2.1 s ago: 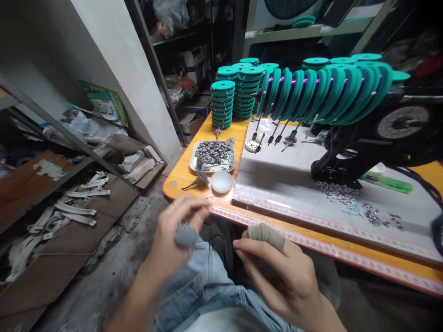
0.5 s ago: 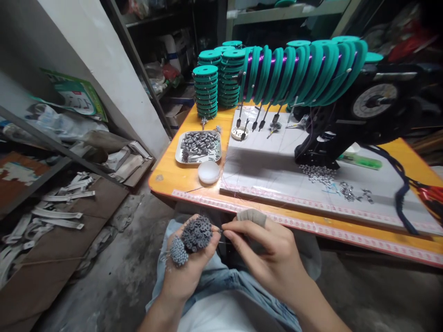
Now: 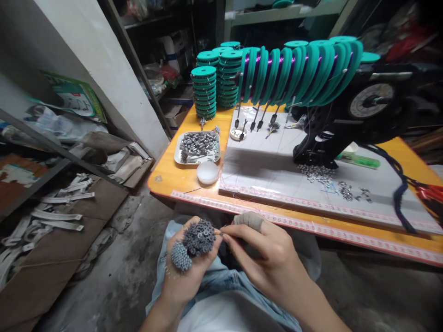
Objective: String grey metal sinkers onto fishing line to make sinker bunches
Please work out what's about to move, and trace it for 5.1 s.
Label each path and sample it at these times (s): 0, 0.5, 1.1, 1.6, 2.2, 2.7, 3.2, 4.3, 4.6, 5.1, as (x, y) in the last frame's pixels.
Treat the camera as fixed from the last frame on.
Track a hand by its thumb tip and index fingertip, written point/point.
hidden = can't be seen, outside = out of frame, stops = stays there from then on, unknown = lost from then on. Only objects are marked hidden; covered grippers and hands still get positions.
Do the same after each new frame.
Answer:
light grey sinker bunch: (181, 256) (181, 257) (182, 255) (171, 222) (159, 187) (201, 221) (201, 228) (212, 256) (207, 245) (150, 231)
dark grey sinker bunch with wire stem: (199, 237) (200, 237) (199, 244) (191, 215) (184, 184) stops
thin fishing line: (219, 231) (219, 231) (227, 238) hidden hidden hidden hidden (224, 238) (226, 238) (221, 237)
right hand: (229, 236)/(221, 236) (230, 237)/(220, 236) (232, 243)/(222, 218) (241, 237)/(240, 252) (222, 218)/(215, 217) (216, 220)/(208, 217) (227, 228)/(219, 233) (229, 236)/(223, 241) (230, 238)/(221, 237) (238, 238)/(241, 250)

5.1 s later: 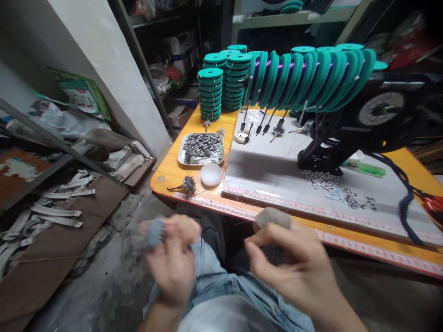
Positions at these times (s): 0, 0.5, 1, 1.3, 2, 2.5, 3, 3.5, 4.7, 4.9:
light grey sinker bunch: (154, 232) (182, 233) (199, 223) (202, 226) (197, 237) (197, 236) (202, 231) (215, 246) (205, 242) (207, 244)
thin fishing line: (224, 241) (219, 239) (225, 235) (231, 234) (227, 237) (228, 237) (228, 234) hidden (231, 238) hidden
left hand: (184, 225)/(187, 247) (194, 224)/(194, 241) (220, 226)/(223, 239) (226, 233)/(228, 233) (219, 235)/(222, 238) (220, 234)/(222, 237) (223, 235)/(224, 237) (232, 241)/(228, 238) (220, 236)/(218, 240) (224, 237)/(220, 243)
right hand: (242, 243)/(245, 256) (236, 243)/(229, 245) (233, 237)/(229, 245) (237, 237)/(233, 245) (238, 240)/(230, 246) (239, 242)/(231, 247) (237, 235)/(230, 237) (239, 238)/(225, 225) (241, 245)/(231, 229) (237, 245)/(222, 230)

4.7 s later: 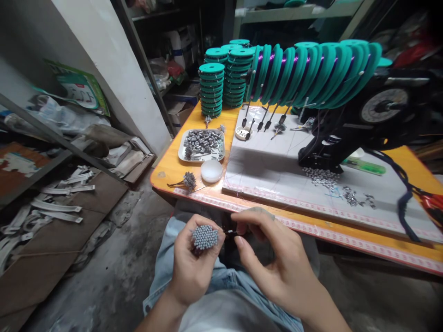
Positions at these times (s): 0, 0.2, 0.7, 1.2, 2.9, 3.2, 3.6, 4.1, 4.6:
light grey sinker bunch: (205, 237) (208, 239) (148, 229) (211, 242) hidden hidden (233, 209) (192, 228) (209, 234)
left hand: (221, 231)/(218, 235) (224, 232)/(220, 237) (180, 221)/(193, 215) (234, 236)/(236, 229) unknown
right hand: (241, 239)/(232, 224) (237, 239)/(222, 225) (249, 247)/(249, 261) (246, 237)/(239, 249) (318, 117)/(317, 127) (303, 199)/(298, 211) (291, 252)/(286, 239) (235, 234)/(221, 229) (225, 159)/(222, 164)

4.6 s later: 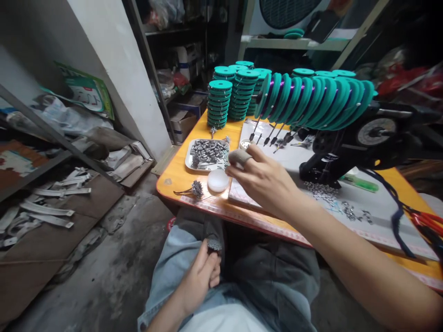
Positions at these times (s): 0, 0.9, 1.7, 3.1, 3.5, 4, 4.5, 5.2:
light grey sinker bunch: (214, 244) (219, 232) (238, 235) (216, 248) (221, 248) (184, 221) (232, 239) (217, 233)
thin fishing line: hidden hidden hidden (242, 242) (243, 245) (267, 239) (258, 241) (245, 244)
left hand: (219, 248)/(221, 249) (226, 236)/(229, 251) (246, 238)/(255, 240) (221, 242)/(223, 254) (227, 243)/(229, 255) (206, 221)/(215, 243) (244, 239)/(242, 251) (231, 232)/(231, 268)
right hand: (235, 170)/(231, 175) (245, 222)/(240, 222) (255, 237)/(253, 237) (253, 246)/(250, 246) (250, 247)/(246, 247) (270, 244)/(274, 251) (250, 238)/(242, 236) (256, 244)/(251, 244)

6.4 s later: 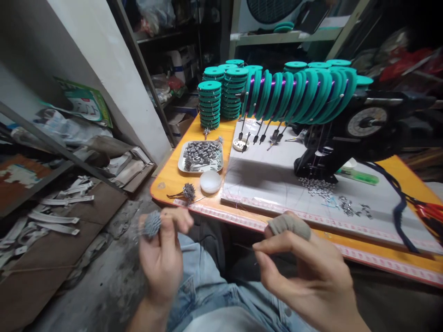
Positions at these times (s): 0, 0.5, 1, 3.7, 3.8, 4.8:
light grey sinker bunch: (152, 224) (212, 152) (212, 152) (206, 222) (204, 225) (207, 234)
thin fishing line: (245, 247) (242, 242) (244, 238) hidden hidden (231, 242)
left hand: (171, 213)/(179, 233) (212, 159)/(211, 157) (222, 162)/(219, 163) (223, 237)/(220, 233) (223, 237)/(220, 233) (222, 234)/(218, 257)
right hand: (254, 246)/(255, 254) (256, 243)/(255, 253) (256, 239)/(252, 243) (249, 261)/(234, 264) (252, 257)/(236, 259) (243, 241)/(238, 239)

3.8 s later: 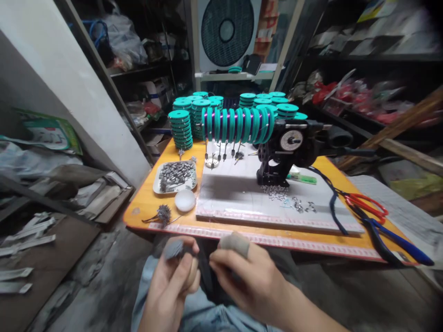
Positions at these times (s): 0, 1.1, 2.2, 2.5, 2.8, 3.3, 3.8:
light grey sinker bunch: (173, 249) (176, 258) (181, 267) (190, 265) (197, 269) (198, 269) (175, 258)
thin fishing line: hidden (200, 261) (200, 273) hidden hidden hidden hidden
left hand: (190, 257)/(190, 254) (191, 255)/(189, 280) (194, 261)/(197, 268) (201, 261)/(204, 267) (203, 271)/(204, 265) (203, 274)/(205, 267) (190, 256)/(191, 279)
right hand: (216, 271)/(203, 277) (212, 257)/(206, 257) (212, 259)/(212, 267) (201, 260)/(195, 260) (201, 262)/(199, 270) (205, 261)/(200, 267) (210, 263)/(203, 260)

